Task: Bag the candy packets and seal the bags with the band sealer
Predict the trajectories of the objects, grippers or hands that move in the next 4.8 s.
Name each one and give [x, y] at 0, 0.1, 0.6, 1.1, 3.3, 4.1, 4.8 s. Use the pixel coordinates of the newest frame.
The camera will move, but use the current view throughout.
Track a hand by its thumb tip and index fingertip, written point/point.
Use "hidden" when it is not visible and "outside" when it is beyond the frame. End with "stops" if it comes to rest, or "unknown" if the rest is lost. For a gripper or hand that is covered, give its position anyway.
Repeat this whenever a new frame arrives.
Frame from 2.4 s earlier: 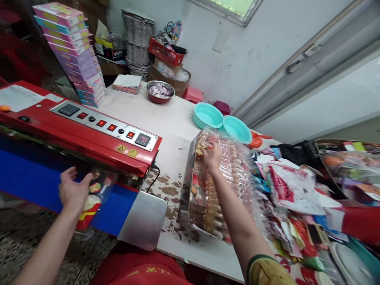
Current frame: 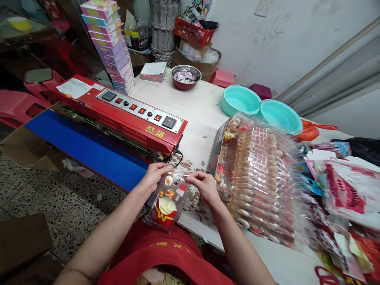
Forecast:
bagged fries-design candy packet: [168, 201] [168, 201] [154, 187] [119, 163] hidden hidden hidden
bagged fries-design candy packet: hidden hidden hidden [243, 127] [119, 149] [73, 119] hidden
bagged fries-design candy packet: hidden hidden hidden hidden hidden [227, 156] [153, 174]
left hand: [175, 166]/[173, 167] [173, 163]/[170, 166] [159, 164]/[155, 162] [132, 153]/[122, 148] [128, 156]/[119, 154] [199, 159]/[193, 144] [164, 164]/[159, 162]
right hand: [186, 177]/[187, 177] [184, 176]/[186, 176] [169, 161]/[178, 160] [248, 129]/[253, 123] unknown

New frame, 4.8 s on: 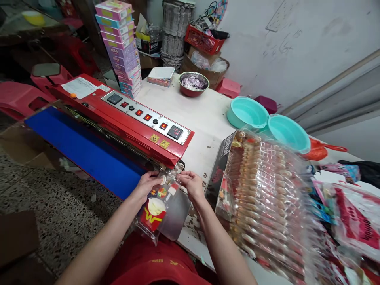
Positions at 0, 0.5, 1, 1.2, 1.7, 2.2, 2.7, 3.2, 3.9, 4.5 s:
bagged fries-design candy packet: [157, 203] [133, 167] [107, 128] [107, 128] [107, 128] hidden hidden hidden hidden hidden
bagged fries-design candy packet: [239, 139] [245, 140] [259, 134] [264, 147] [166, 196] [154, 201] [162, 203] [167, 199] stops
right hand: [176, 175]/[180, 173] [251, 139]/[262, 131] [278, 131]/[280, 135] [323, 154]/[322, 153] [198, 191]/[191, 192] [180, 195]/[182, 197] [185, 197]/[192, 200] [189, 192]/[195, 196] [187, 192]/[192, 194] [186, 190]/[188, 183]

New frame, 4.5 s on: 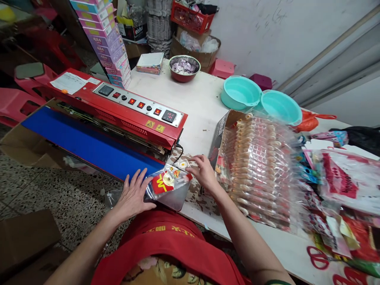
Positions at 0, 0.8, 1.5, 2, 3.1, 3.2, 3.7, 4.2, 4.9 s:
bagged fries-design candy packet: [168, 179] [172, 178] [168, 181] [171, 179] [169, 180] [168, 179] [169, 180] [169, 181] [163, 191]
left hand: [153, 201]/[153, 177] [165, 192]/[165, 176] [165, 192]/[165, 175] [173, 176]/[172, 182] [170, 173]/[168, 168] [161, 168]/[159, 162] [165, 186]/[171, 178] [166, 180]/[166, 180] [180, 163]/[181, 165]
right hand: [185, 168]/[186, 162] [191, 169]/[190, 170] [176, 174]/[177, 173] [177, 187]/[176, 186] [179, 174]/[181, 177] [180, 172]/[182, 173] [177, 173]/[188, 161] [177, 172]/[187, 160] [179, 172]/[178, 172]

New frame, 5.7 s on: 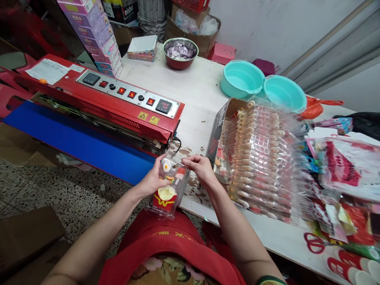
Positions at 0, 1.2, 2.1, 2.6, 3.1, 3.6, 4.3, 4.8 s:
bagged fries-design candy packet: [169, 189] [164, 188] [166, 189] [164, 187] [159, 181] [128, 165] hidden hidden
bagged fries-design candy packet: [220, 158] [220, 158] [220, 158] [220, 158] [220, 158] [220, 158] [224, 158] [260, 163]
left hand: [174, 182]/[167, 155] [169, 155]/[166, 153] [167, 180]/[161, 158] [167, 154]/[165, 154] [163, 154]/[158, 152] [125, 142]/[114, 139] [231, 171]/[230, 167] [275, 158]/[270, 154]
right hand: [182, 161]/[184, 161] [176, 160]/[179, 161] [175, 159]/[178, 160] [175, 160]/[177, 160] [175, 153]/[180, 150] [192, 162]/[195, 161] [243, 215]/[239, 215] [267, 178]/[277, 150]

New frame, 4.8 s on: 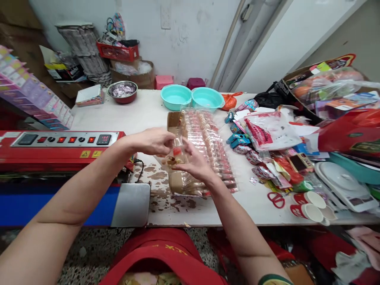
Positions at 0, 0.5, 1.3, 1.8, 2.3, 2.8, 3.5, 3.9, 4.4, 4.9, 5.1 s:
bagged fries-design candy packet: [174, 157] [142, 187] [119, 206] [126, 197] [126, 194] [129, 197] [123, 204] stops
left hand: [169, 151]/[169, 149] [139, 197]/[141, 185] [96, 216]/[102, 205] [76, 221]/[73, 218] [116, 216]/[111, 196] [115, 215]/[117, 197] [110, 222]/[115, 202] stops
right hand: [173, 166]/[178, 144] [152, 171]/[161, 161] [135, 187]/[144, 186] [139, 183]/[148, 183] [137, 185]/[143, 174] [138, 179]/[135, 174] [130, 192]/[129, 189] [129, 200]/[131, 195] [138, 190]/[139, 188] [140, 191]/[141, 190] [134, 192]/[135, 189]

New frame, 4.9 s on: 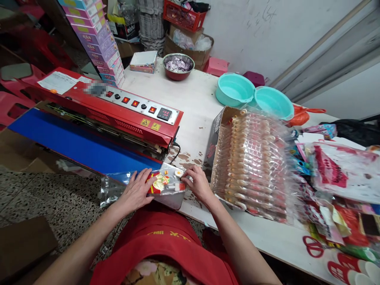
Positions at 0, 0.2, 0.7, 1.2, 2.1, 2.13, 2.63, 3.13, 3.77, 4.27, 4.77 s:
bagged fries-design candy packet: [164, 181] [164, 182] [163, 182] [167, 180] [169, 180] [169, 180] [167, 187] [162, 190] [143, 172] [123, 163] hidden
left hand: [150, 193]/[156, 178] [150, 193]/[156, 178] [150, 194]/[156, 178] [162, 192]/[166, 172] [171, 175]/[173, 174] [172, 174]/[174, 173] [177, 166]/[175, 157] [173, 159]/[170, 160] [143, 151]/[139, 150] [207, 186]/[208, 162] [248, 209]/[251, 207]
right hand: [184, 178]/[184, 177] [178, 177]/[180, 174] [171, 177]/[181, 162] [173, 177]/[183, 166] [180, 179]/[185, 169] [178, 180]/[184, 169] [183, 174]/[184, 176] [177, 168]/[179, 168] [171, 151]/[174, 152] [224, 170]/[197, 163] [268, 223]/[271, 218]

